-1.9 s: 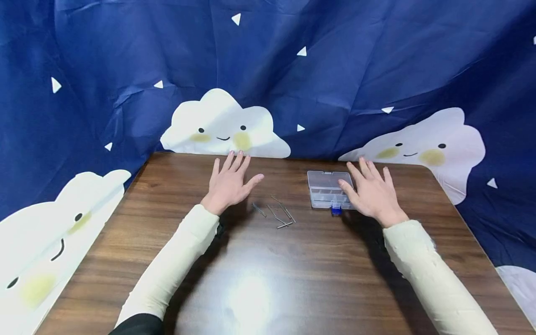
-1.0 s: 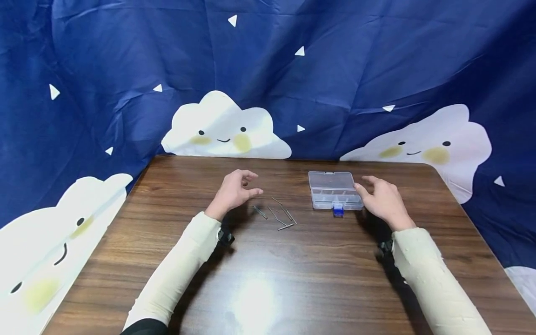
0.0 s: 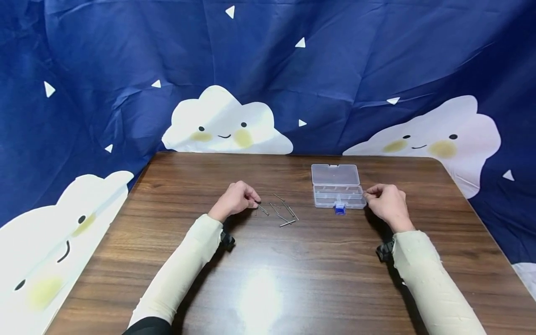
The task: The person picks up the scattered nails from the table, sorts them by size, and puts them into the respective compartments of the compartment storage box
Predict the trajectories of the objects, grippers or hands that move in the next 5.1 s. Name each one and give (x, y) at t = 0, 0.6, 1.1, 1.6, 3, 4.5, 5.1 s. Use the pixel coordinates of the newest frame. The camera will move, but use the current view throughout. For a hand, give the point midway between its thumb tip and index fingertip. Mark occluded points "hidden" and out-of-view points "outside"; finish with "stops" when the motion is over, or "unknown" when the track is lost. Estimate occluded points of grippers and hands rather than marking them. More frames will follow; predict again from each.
silver nail: (263, 208) (262, 208) (261, 204) (270, 195) (309, 193) (329, 199) hidden
left hand: (265, 204) (262, 208) (261, 204) (271, 196) (311, 193) (330, 199) (325, 198)

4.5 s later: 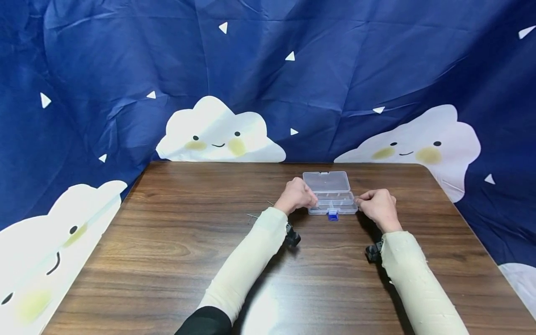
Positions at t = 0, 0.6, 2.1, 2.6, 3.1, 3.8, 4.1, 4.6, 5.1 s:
thick silver nail: (282, 229) (282, 229) (282, 229) (283, 230) (287, 223) (296, 207) (302, 205) (311, 207) (318, 205)
left hand: (322, 204) (317, 203) (283, 234) (283, 235) (285, 226) (298, 208) (303, 205) (311, 206) (318, 205)

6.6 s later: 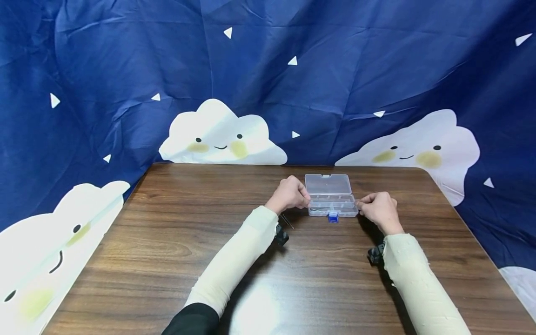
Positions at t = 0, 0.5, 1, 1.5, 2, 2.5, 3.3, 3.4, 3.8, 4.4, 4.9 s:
long silver nail: (289, 223) (289, 223) (289, 223) (290, 223) (292, 220) (293, 217) (303, 206) (304, 206) (308, 205) (314, 205) (317, 206)
left hand: (315, 204) (306, 209) (298, 212) (293, 215) (293, 215) (293, 215) (300, 204) (302, 204) (307, 203) (313, 202) (317, 202)

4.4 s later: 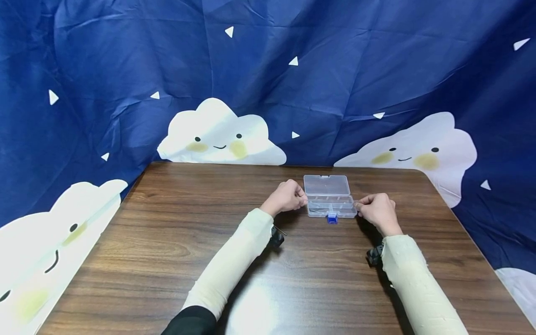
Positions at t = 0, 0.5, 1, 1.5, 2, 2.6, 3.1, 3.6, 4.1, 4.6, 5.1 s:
left hand: (312, 202) (316, 203) (317, 204) (319, 206) (320, 206) (319, 204) (309, 198) (296, 194) (285, 189) (286, 187) (281, 183)

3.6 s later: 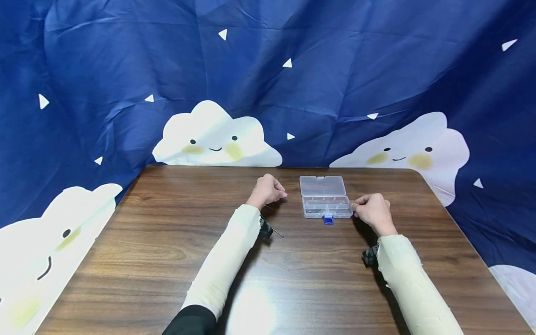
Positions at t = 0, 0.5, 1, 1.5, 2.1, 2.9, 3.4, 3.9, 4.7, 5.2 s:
thin dark nail: hidden (277, 184) (277, 184) (278, 184) (280, 179) (298, 183) (307, 192) (315, 196) hidden hidden
left hand: (292, 195) (281, 190) (282, 189) (277, 185) (281, 183) (299, 186) (308, 192) (317, 196) stops

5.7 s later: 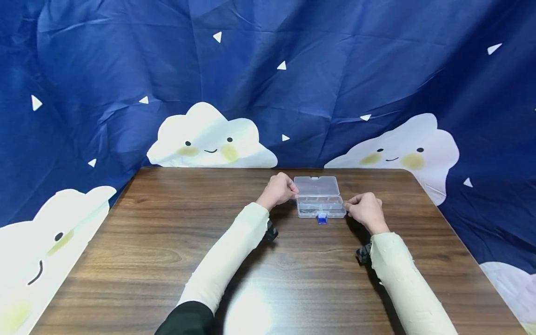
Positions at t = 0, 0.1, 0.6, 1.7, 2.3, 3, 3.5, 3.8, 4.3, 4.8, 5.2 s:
thin silver nail: (265, 209) (265, 209) (265, 209) (265, 209) (276, 196) (290, 195) (298, 198) (303, 202) (307, 206) hidden hidden
left hand: (304, 195) (300, 196) (289, 199) (268, 210) (278, 199) (291, 198) (297, 201) (302, 202) (308, 205) stops

